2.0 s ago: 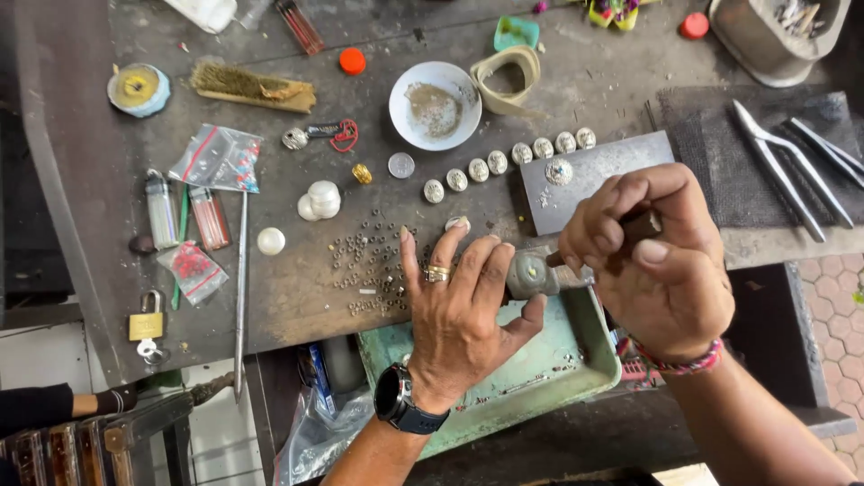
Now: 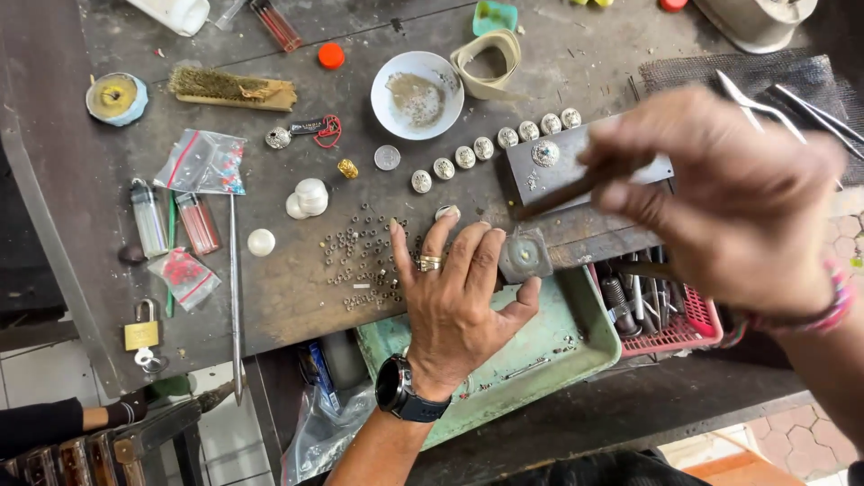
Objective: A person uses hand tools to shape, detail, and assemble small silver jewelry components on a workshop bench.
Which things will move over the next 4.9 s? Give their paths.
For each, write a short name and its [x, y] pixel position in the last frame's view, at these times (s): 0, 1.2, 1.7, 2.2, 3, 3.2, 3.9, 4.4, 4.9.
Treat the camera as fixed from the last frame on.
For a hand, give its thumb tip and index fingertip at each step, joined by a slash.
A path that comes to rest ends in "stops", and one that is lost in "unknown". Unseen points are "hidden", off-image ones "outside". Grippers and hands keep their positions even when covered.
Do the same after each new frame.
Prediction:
brown stick-shaped hand tool: [581, 186] hidden hidden [585, 69] [590, 196] [591, 223] hidden hidden hidden

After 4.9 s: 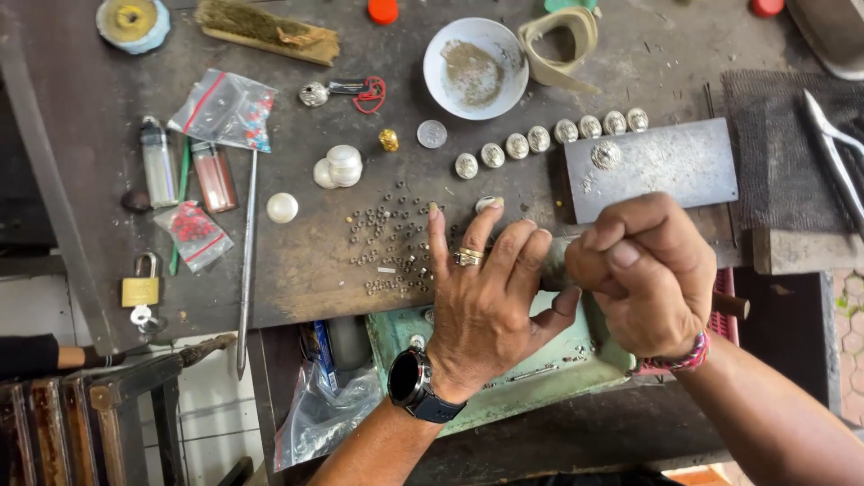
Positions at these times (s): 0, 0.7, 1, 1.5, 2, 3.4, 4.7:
left hand: [577, 280]/[544, 239] [578, 318]/[547, 255] [550, 297]/[546, 247] [583, 301]/[554, 250] [576, 291]/[547, 241] [578, 293]/[545, 242] [582, 293]/[547, 246]
right hand: [610, 242]/[600, 249] [582, 268]/[598, 254] [503, 262]/[494, 232] [612, 263]/[604, 254] [617, 259]/[608, 263] [609, 257]/[597, 273] [619, 239]/[611, 248]

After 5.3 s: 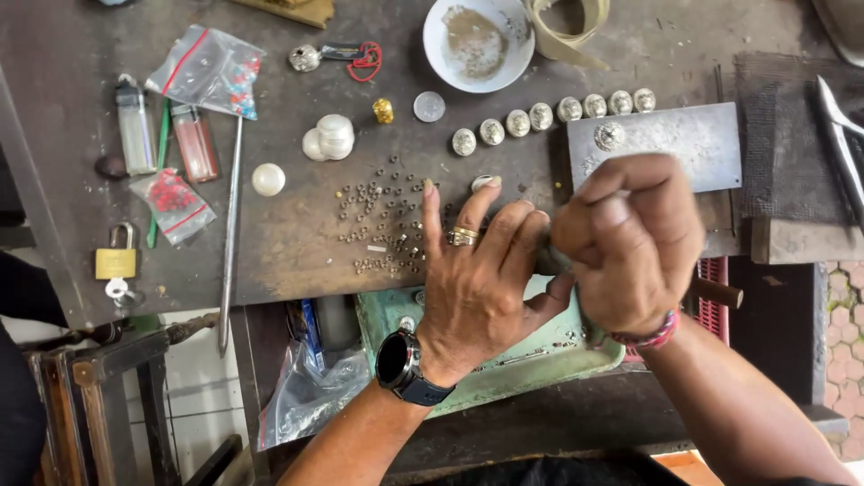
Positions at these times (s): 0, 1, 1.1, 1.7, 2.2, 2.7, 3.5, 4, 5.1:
right hand: [617, 210]/[599, 215] [616, 231]/[599, 236] [618, 215]/[598, 218] [605, 220]/[587, 219] [617, 232]/[602, 242] [601, 228]/[585, 234] [610, 211]/[591, 215] [624, 215]/[605, 222] [615, 233]/[599, 239]

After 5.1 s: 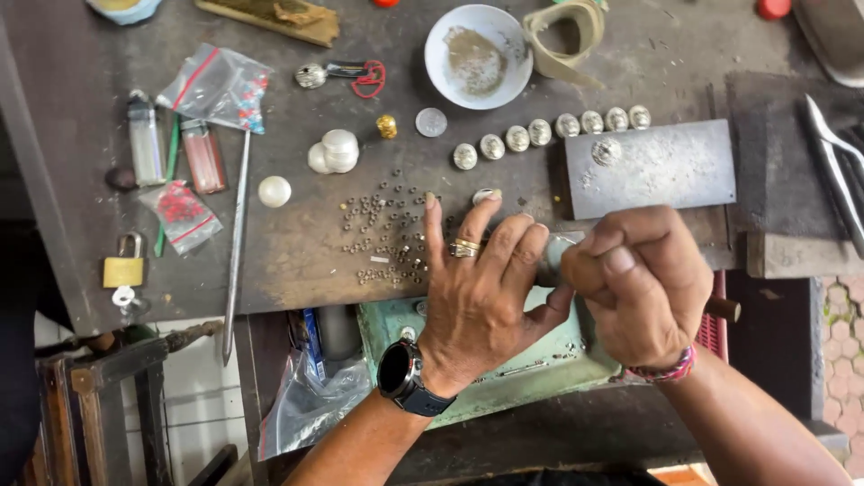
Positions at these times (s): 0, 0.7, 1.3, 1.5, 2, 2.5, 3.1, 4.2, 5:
right hand: [611, 246]/[596, 252] [599, 235]/[583, 241] [612, 228]/[596, 235] [609, 242]/[593, 250] [615, 243]/[597, 252] [613, 225]/[595, 229] [630, 225]/[613, 230] [629, 221]/[616, 227] [608, 237]/[596, 244]

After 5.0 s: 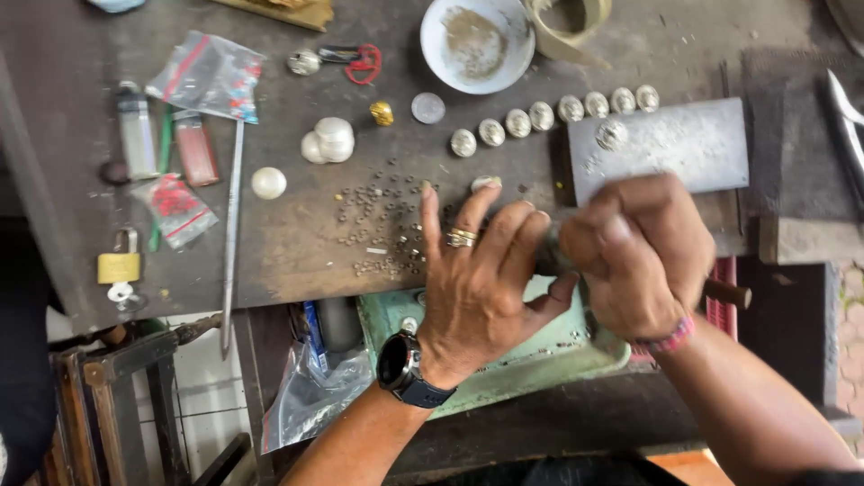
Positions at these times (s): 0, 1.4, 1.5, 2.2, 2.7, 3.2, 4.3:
right hand: [609, 229]/[597, 236] [617, 248]/[606, 256] [612, 221]/[598, 225] [610, 240]/[598, 251] [612, 223]/[596, 225] [615, 224]/[598, 232] [618, 239]/[601, 243]

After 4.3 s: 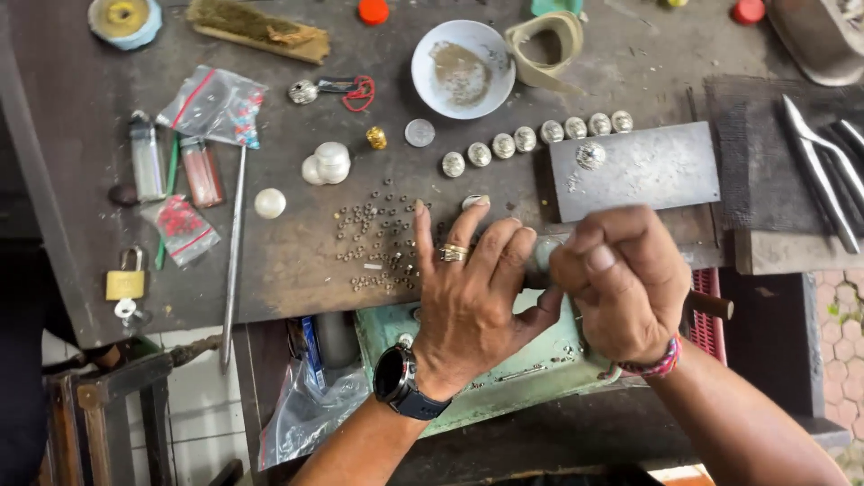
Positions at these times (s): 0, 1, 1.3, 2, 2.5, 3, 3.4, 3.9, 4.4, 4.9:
brown stick-shaped hand tool: hidden hidden hidden hidden hidden [749, 266] [737, 251] stops
left hand: [563, 278]/[528, 236] [572, 285]/[536, 238] [577, 290]/[541, 241] [574, 287]/[539, 243] [574, 286]/[548, 240] [597, 290]/[564, 237] [609, 318]/[583, 296] [749, 307]/[759, 338] [737, 297]/[755, 323] [729, 291]/[748, 316]
right hand: [594, 249]/[579, 254] [607, 234]/[585, 239] [610, 240]/[588, 248] [603, 231]/[584, 239] [719, 221]/[688, 222] outside [846, 180]/[851, 177] [838, 182]/[849, 166] [839, 182]/[845, 167] [854, 185]/[854, 169]

